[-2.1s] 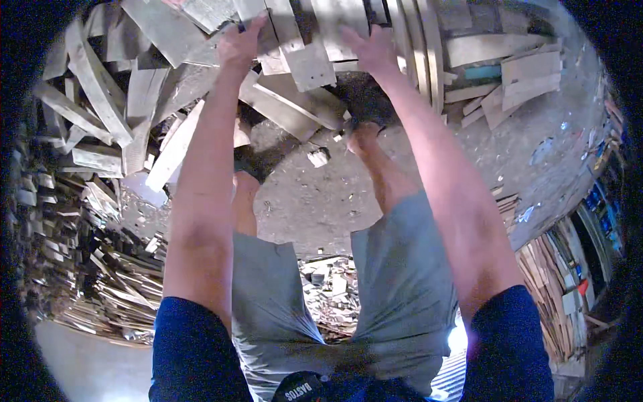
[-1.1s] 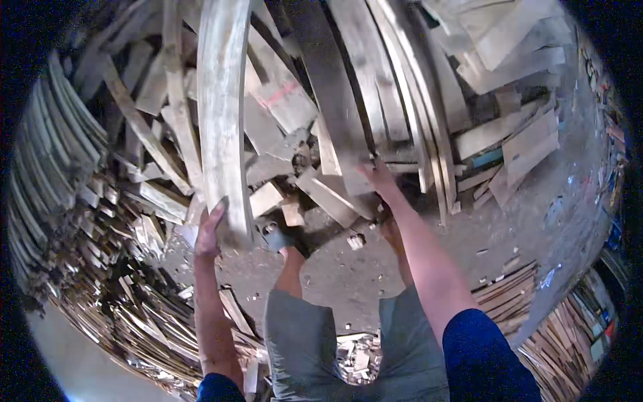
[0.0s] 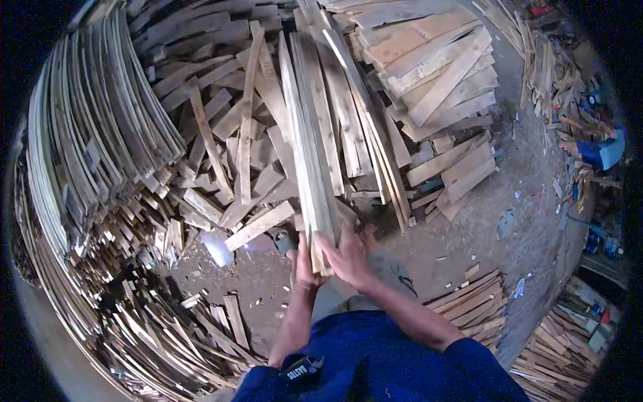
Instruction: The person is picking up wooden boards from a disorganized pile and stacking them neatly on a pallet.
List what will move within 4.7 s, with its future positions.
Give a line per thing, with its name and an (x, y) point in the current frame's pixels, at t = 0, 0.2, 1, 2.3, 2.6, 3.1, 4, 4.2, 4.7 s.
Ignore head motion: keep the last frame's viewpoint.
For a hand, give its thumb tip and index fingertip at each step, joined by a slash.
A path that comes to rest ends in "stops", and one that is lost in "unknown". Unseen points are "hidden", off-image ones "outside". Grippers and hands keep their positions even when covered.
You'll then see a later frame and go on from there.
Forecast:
bundle of weathered wooden boards: (309, 151) (290, 148) (332, 157) (342, 195) (176, 257) (160, 366) (156, 390) (142, 397) (106, 355)
left hand: (297, 240)/(318, 232) (285, 238)/(313, 216) (333, 229)/(346, 226) (332, 196)/(368, 185) (253, 250)/(267, 253) (139, 353)/(156, 306) (151, 397)/(145, 375) (136, 394)/(128, 376) (96, 344)/(97, 330)
right hand: (315, 243)/(340, 222) (282, 252)/(317, 210) (329, 218)/(355, 197) (421, 366)/(438, 341) (390, 373)/(405, 353) (404, 350)/(407, 330) (338, 364)/(334, 353) (306, 376)/(300, 365) (255, 350)/(253, 340)

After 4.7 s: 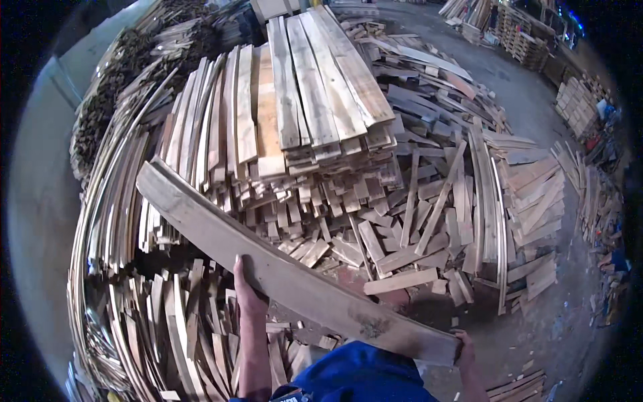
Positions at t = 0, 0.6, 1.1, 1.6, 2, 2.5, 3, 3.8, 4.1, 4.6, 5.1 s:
bundle of weathered wooden boards: (276, 276) (296, 146) (314, 84) (305, 66) (298, 59) (296, 74) (311, 83) stops
wide pale wooden board: (350, 60) (350, 60) (350, 60) (350, 60) (350, 60) (350, 60) (350, 60) (350, 60) (350, 60) (359, 69) (361, 68)
left hand: (237, 257)/(249, 246) (265, 111)/(273, 115) (292, 41)/(300, 45) (304, 57)/(302, 54) (276, 54)/(281, 57) (280, 76)/(280, 78) (287, 76)/(282, 79) (284, 76)/(281, 72) stops
right hand: (461, 337)/(454, 332) (393, 321)/(400, 311) (342, 186)/(355, 182) (303, 124)/(329, 96) (305, 108)/(322, 87) (295, 119)/(316, 98) (328, 121)/(347, 99) (343, 128)/(348, 105) (346, 124)/(352, 103) (375, 103)/(392, 100) (396, 88)/(399, 97)

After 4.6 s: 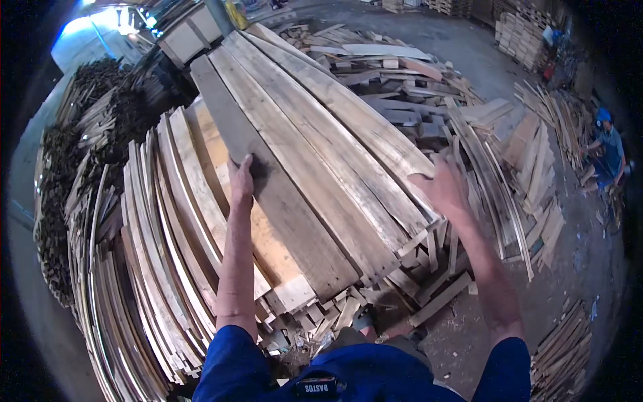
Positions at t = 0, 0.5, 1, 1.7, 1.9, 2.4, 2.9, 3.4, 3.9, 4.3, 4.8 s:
wide pale wooden board: (357, 116) (363, 114) (363, 114) (360, 127) (370, 134) (385, 128) (358, 122) (362, 118) (371, 125) stops
left hand: (248, 156)/(238, 147) (251, 155)/(238, 147) (249, 156)/(236, 147) (239, 153)/(237, 150) (242, 150)/(237, 147) (244, 153)/(237, 152) (243, 158)/(241, 152) (244, 157)/(239, 149) (275, 173)/(250, 156) (389, 260)/(397, 218) (370, 246)/(367, 208)
right hand: (414, 178)/(430, 162) (434, 146)/(439, 156) (435, 161)/(437, 171) (417, 157)/(422, 158) (417, 163)/(424, 168) (424, 167)/(442, 172) (449, 196)/(445, 187) (433, 208)/(450, 211) (470, 258)/(464, 255) (460, 371)/(456, 373) outside

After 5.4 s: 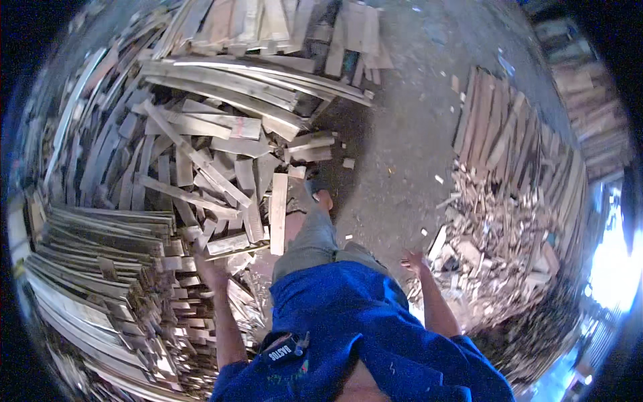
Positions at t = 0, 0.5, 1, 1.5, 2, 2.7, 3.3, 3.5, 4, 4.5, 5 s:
bundle of long tan wooden boards: (276, 75) (276, 75) (276, 75) (314, 92) (258, 104) (284, 104) (267, 168) (266, 179) (263, 117) (263, 128) (305, 121)
short light wooden board: hidden hidden hidden hidden (302, 71) (302, 71) (308, 80) (320, 84) (380, 83) (305, 25) outside
left hand: (212, 258)/(198, 256) (267, 172)/(262, 173) (321, 181)/(310, 182) (329, 91)/(323, 99) (316, 119)/(318, 122) (337, 149)/(351, 148) (340, 223)/(340, 230) (359, 246)/(359, 250) (327, 158)/(328, 165) (330, 182)/(324, 193) (375, 172)/(367, 191)
right hand: (403, 243)/(399, 247) (418, 150)/(418, 149) (352, 110)/(360, 105) (328, 83)/(331, 72) (364, 59)/(363, 66) (352, 123)/(347, 105) (337, 98)/(339, 84) (336, 95)/(338, 88) (418, 81)/(420, 80) outside (315, 52)/(327, 69)

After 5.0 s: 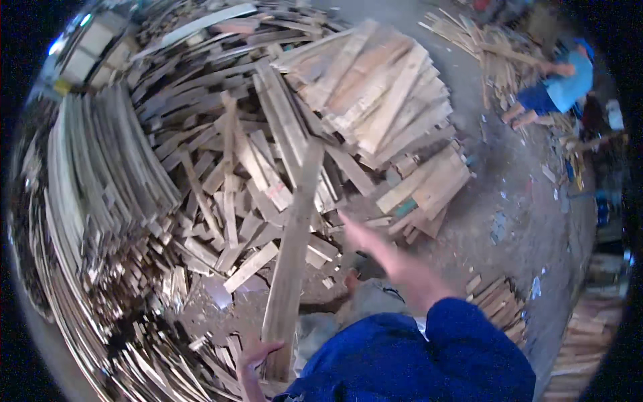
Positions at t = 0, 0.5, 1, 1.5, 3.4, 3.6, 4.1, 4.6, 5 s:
bundle of long tan wooden boards: (291, 256) (262, 319) (97, 301) (46, 330) (48, 231) (42, 241) (45, 244) (54, 251) (50, 247)
left hand: (285, 343)/(278, 343) (268, 401)/(255, 394) (208, 383)/(201, 378) (64, 337)/(64, 314) (49, 218)/(52, 213) (48, 217)/(52, 211) (52, 220)/(51, 215) (53, 219)/(53, 212) (56, 222)/(56, 213)
right hand: (340, 214)/(341, 230) (280, 301)/(278, 302) (113, 323)/(115, 292) (80, 356)/(67, 318) (60, 272)/(58, 249) (64, 268)/(57, 246) (64, 263)/(60, 242) (66, 253)/(61, 240) (98, 294)/(100, 287)

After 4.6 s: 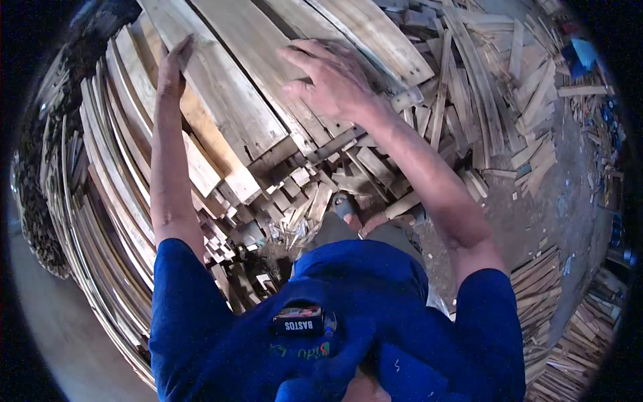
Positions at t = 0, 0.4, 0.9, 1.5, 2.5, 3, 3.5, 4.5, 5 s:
bundle of long tan wooden boards: (241, 65) (271, 36) (271, 36) (271, 36) (271, 36) hidden hidden hidden hidden
bundle of narrow gray wooden boards: (477, 85) (477, 85) (477, 85) (477, 85) (477, 85) (477, 85) (479, 143) (531, 128) (531, 127)
left hand: (186, 40)/(182, 32) (182, 52)/(178, 44) (193, 47)/(174, 34) (365, 244)/(369, 243) (489, 181)/(480, 180) (454, 208)/(446, 212) (483, 164)/(476, 166) (533, 184)/(527, 184) (541, 187)/(532, 186)
right hand: (290, 85)/(287, 51) (378, 191)/(382, 177) (452, 277)/(452, 274) (489, 290)/(485, 288) (510, 281)/(513, 276) (521, 196)/(521, 196) (495, 141)/(498, 136) (546, 179)/(539, 181) (546, 175)/(541, 179)

